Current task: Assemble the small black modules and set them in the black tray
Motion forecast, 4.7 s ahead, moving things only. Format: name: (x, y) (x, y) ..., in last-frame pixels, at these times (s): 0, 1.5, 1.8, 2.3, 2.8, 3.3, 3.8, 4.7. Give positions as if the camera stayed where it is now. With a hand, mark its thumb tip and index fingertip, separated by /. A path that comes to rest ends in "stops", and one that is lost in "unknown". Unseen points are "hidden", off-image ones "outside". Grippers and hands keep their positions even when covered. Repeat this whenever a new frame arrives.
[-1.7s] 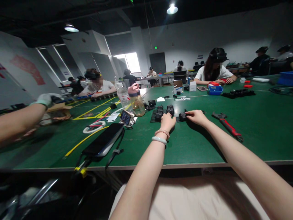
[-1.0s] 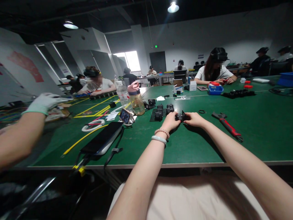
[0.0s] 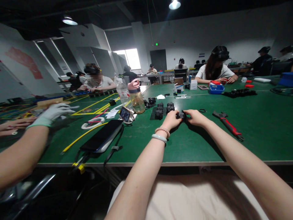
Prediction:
black plastic ring: (202, 111) (202, 111) (202, 111) (200, 111) (198, 112) (190, 117) (185, 117) (187, 120)
right hand: (189, 119)/(182, 112) (185, 122)/(181, 118) (185, 121)/(181, 118) (194, 111)/(193, 106) (195, 116)/(197, 114) (189, 120)/(191, 118) (185, 119)/(182, 115) (187, 121)/(185, 116)

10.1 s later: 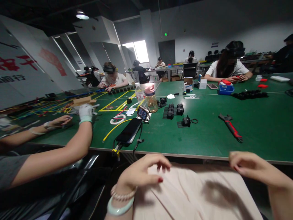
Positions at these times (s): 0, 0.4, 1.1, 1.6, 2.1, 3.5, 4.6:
left hand: (163, 187)/(169, 172) (187, 128)/(184, 114) (190, 123)/(187, 109) (189, 124)/(187, 110) (188, 123)/(187, 111) (188, 123)/(189, 114) (187, 124)/(186, 113)
right hand: (239, 170)/(237, 169) (196, 121)/(193, 113) (190, 120)/(186, 115) (190, 121)/(186, 116) (190, 121)/(186, 116) (189, 121)/(187, 117) (190, 121)/(189, 116)

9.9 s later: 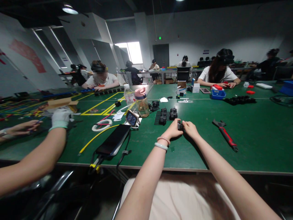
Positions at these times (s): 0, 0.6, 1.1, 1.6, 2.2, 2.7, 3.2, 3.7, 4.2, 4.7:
right hand: (183, 122)/(182, 127) (184, 123)/(182, 122) (185, 128)/(183, 122) (185, 129)/(182, 122) (184, 129)/(182, 123) (183, 128)/(183, 123) (184, 127)/(182, 123) stops

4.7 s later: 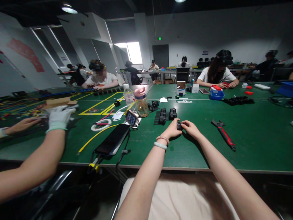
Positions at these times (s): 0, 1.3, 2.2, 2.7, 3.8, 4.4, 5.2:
small black module: (179, 125) (179, 125) (179, 126) (179, 131) (183, 144) (183, 149) (183, 151)
right hand: (182, 125)/(181, 123) (182, 124)/(181, 123) (183, 127)/(180, 124) (184, 134)/(181, 127) (188, 148)/(184, 142) (188, 151)/(184, 145) (189, 152)/(185, 146)

